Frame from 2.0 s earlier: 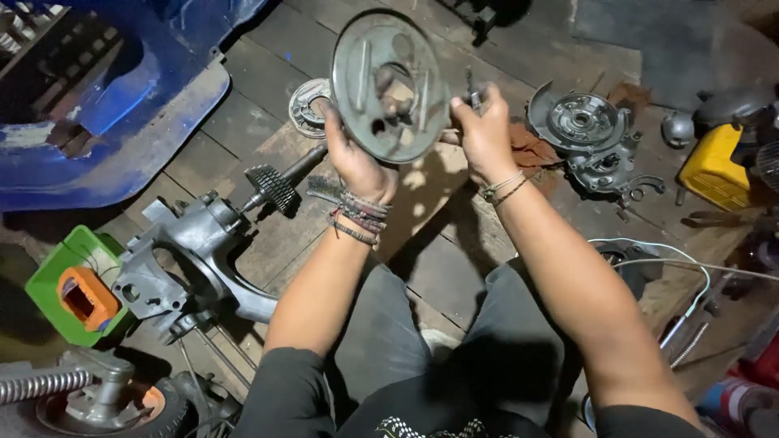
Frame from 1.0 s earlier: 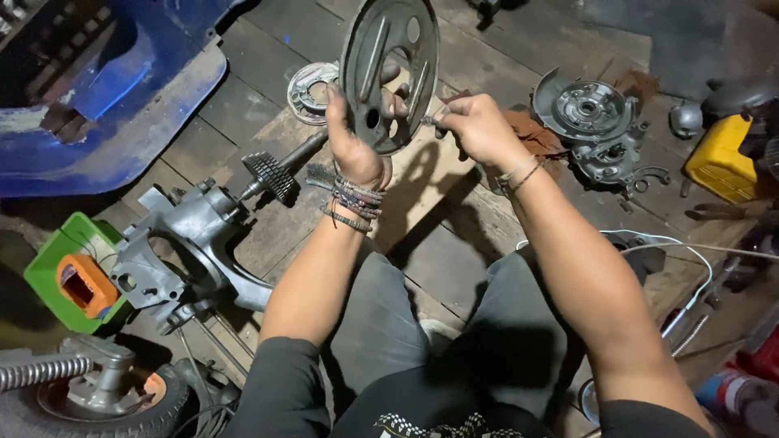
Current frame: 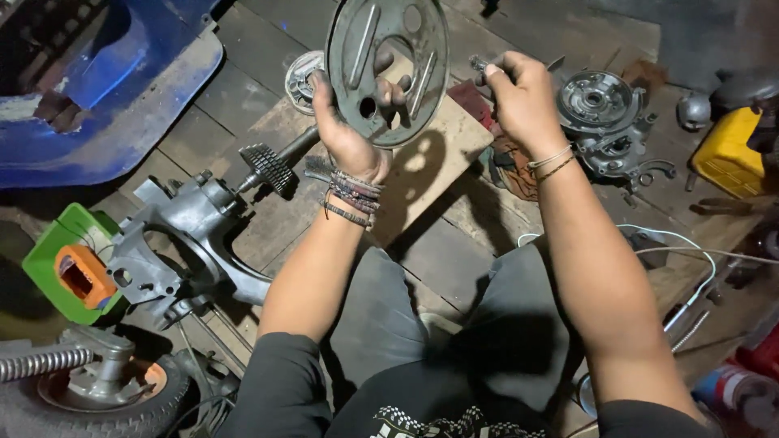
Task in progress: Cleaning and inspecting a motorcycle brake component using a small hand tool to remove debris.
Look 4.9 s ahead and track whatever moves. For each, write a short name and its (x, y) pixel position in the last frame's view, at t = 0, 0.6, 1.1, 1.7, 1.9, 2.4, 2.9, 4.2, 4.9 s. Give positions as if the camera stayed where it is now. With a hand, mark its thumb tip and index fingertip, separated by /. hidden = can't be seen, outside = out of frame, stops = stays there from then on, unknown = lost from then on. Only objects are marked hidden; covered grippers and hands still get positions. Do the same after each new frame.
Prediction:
round grey metal brake backing plate: (387, 67) (390, 63) (395, 65) (396, 68) (398, 69) (402, 77) (405, 84) (450, 142) (424, 92)
small metal scraper tool: (487, 68) (471, 78) (460, 81) (479, 68) (480, 65) (483, 64) (485, 63) (536, 43) (508, 52)
left hand: (315, 80)/(385, 58) (321, 82)/(383, 59) (337, 85)/(384, 60) (316, 79)/(347, 44) (320, 75)/(371, 48) (327, 73)/(377, 53) (332, 74)/(373, 49) (415, 84)/(451, 96) (349, 70)/(396, 49)
right hand: (489, 66)/(490, 85) (476, 74)/(494, 97) (464, 82)/(489, 111) (490, 61)/(508, 93) (492, 61)/(510, 91) (493, 60)/(510, 90) (492, 63)/(485, 80) (535, 40)/(527, 56) (514, 48)/(500, 61)

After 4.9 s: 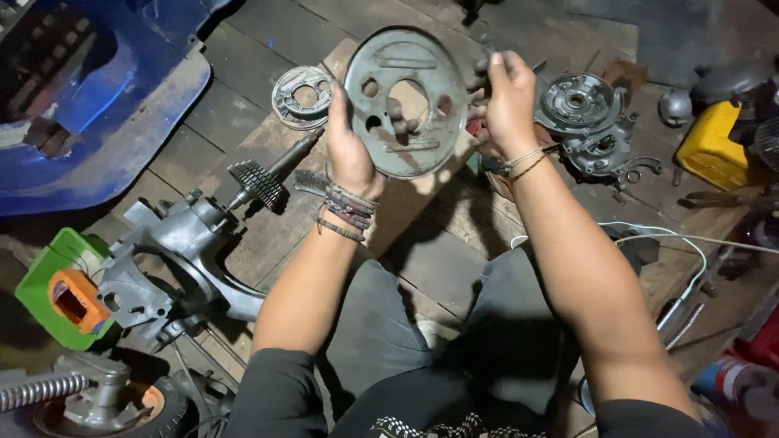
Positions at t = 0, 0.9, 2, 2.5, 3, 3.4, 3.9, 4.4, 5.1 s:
round grey metal brake backing plate: (407, 102) (391, 106) (418, 129) (415, 94) (403, 134) (397, 141) (399, 135) (395, 104) (408, 122)
small metal scraper tool: (489, 58) (450, 102) (476, 70) (506, 49) (474, 80) (452, 82) (499, 116) (459, 111) (450, 101)
left hand: (331, 85)/(377, 61) (331, 86)/(336, 74) (358, 84)/(398, 82) (343, 73)/(373, 68) (376, 88)/(402, 84) (351, 98)/(390, 98) (370, 109)/(400, 114) (336, 87)/(392, 85) (365, 108)/(373, 90)
right hand: (495, 55)/(482, 68) (451, 100)/(459, 100) (471, 70)/(478, 64) (499, 44)/(488, 54) (474, 74)/(467, 85) (448, 84)/(453, 84) (497, 118)/(497, 124) (461, 108)/(490, 129) (451, 106)/(465, 116)

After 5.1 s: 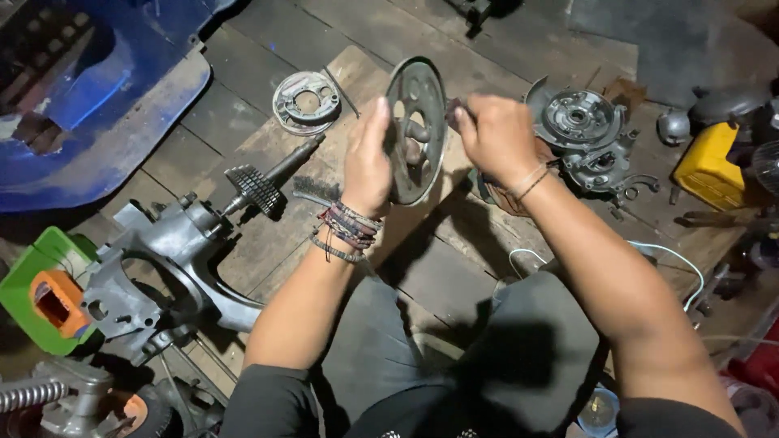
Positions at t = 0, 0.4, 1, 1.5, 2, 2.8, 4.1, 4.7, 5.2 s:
round grey metal brake backing plate: (415, 130) (418, 136) (429, 148) (400, 131) (402, 132) (420, 112) (391, 106) (396, 108) (390, 102)
small metal scraper tool: (456, 111) (459, 113) (462, 110) (445, 159) (492, 88) (503, 95) (455, 108) (467, 104) (462, 103)
left hand: (372, 114)/(380, 96) (384, 95)/(415, 95) (402, 107)/(425, 109) (356, 93)/(398, 92) (352, 88)/(401, 89) (390, 96)/(448, 115) (347, 96)/(371, 69) (352, 93)/(399, 120) (338, 101)/(365, 65)
right hand: (457, 115)/(471, 126) (457, 120)/(468, 129) (465, 116)/(476, 121) (448, 156)/(472, 173) (497, 82)/(509, 111) (475, 106)/(492, 107) (459, 107)/(475, 125) (466, 104)/(464, 101) (452, 105)/(454, 93)

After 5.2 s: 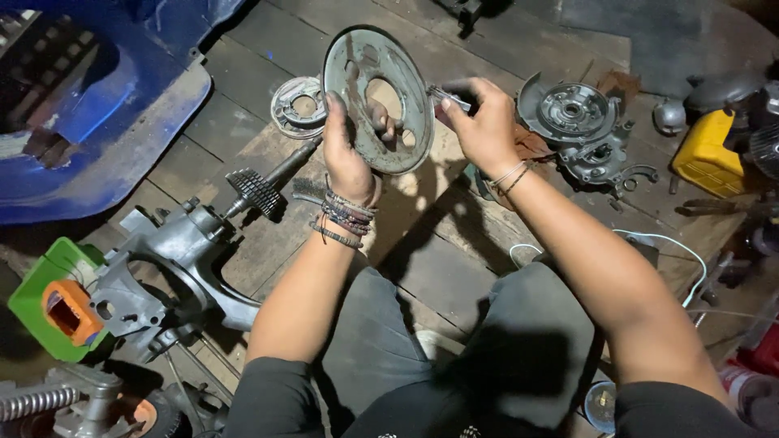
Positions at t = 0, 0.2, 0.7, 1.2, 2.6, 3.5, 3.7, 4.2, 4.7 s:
round grey metal brake backing plate: (379, 99) (378, 104) (381, 113) (376, 110) (373, 109) (402, 127) (377, 115) (405, 127) (388, 120)
small metal scraper tool: (452, 99) (448, 99) (445, 109) (447, 111) (435, 122) (443, 111) (427, 129) (443, 110) (436, 119)
left hand: (329, 98)/(353, 64) (331, 98)/(354, 66) (339, 86)/(386, 118) (330, 79)/(378, 104) (343, 101)/(380, 95) (387, 110)/(410, 120) (358, 97)/(387, 114) (398, 110)/(413, 86) (361, 100)/(394, 128)
right hand: (442, 100)/(443, 89) (443, 102)/(442, 92) (440, 109)/(446, 102) (442, 111)/(449, 109) (434, 123)/(436, 130) (439, 113)/(453, 120) (428, 133)/(435, 138) (438, 113)/(458, 119) (430, 121)/(450, 129)

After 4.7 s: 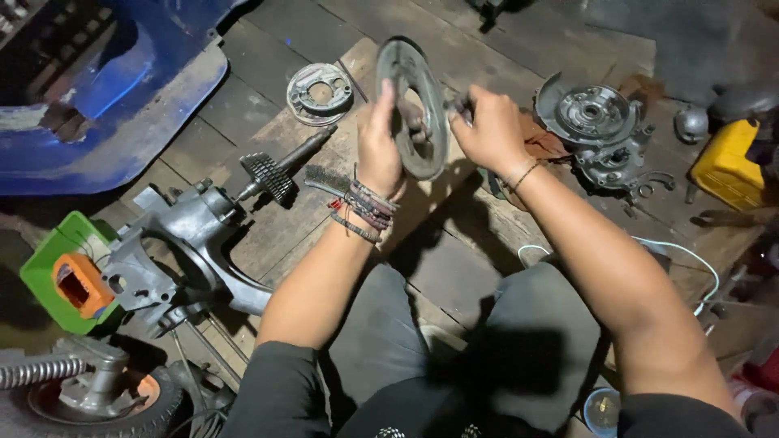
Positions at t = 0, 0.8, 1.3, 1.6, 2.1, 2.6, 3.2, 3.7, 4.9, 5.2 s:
round grey metal brake backing plate: (411, 107) (420, 113) (394, 103) (417, 113) (404, 99) (407, 102) (419, 106) (410, 103) (405, 108) (409, 110)
small metal scraper tool: (458, 111) (457, 110) (442, 125) (456, 109) (456, 111) (453, 111) (463, 107) (458, 113) (454, 123) (453, 122)
left hand: (386, 85)/(417, 115) (404, 75)/(422, 88) (399, 77)/(422, 96) (387, 73)/(414, 101) (380, 77)/(413, 110) (384, 77)/(419, 72) (392, 84)/(423, 121) (400, 65)/(430, 97) (397, 84)/(420, 108) (392, 78)/(416, 110)
right hand: (451, 113)/(471, 122) (451, 119)/(458, 116) (446, 132)/(449, 127) (450, 115)/(456, 116) (452, 116)/(460, 121) (453, 118)/(455, 125) (459, 110)/(463, 116) (456, 124)/(463, 120) (451, 132)/(456, 130) (452, 133)/(457, 131)

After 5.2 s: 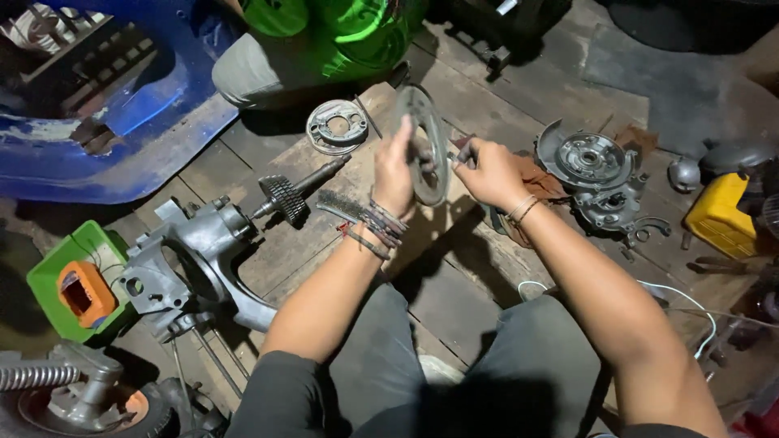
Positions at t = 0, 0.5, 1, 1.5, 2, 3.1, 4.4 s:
round grey metal brake backing plate: (421, 144) (422, 144) (439, 155) (430, 144) (434, 137) (414, 119) (437, 153)
small metal scraper tool: (460, 158) (461, 151) (472, 143) (460, 156) (473, 143) (462, 149) (469, 168)
left hand: (408, 115)/(428, 144) (403, 118)/(426, 141) (418, 130)/(431, 132) (438, 134)/(446, 122) (420, 123)/(422, 124) (402, 145)/(416, 131) (429, 142)/(436, 123)
right hand: (459, 168)/(463, 166) (458, 161)/(463, 159) (468, 150)/(475, 147) (460, 161)/(462, 162) (472, 150)/(473, 147) (455, 159)/(461, 160) (465, 172)/(471, 178)

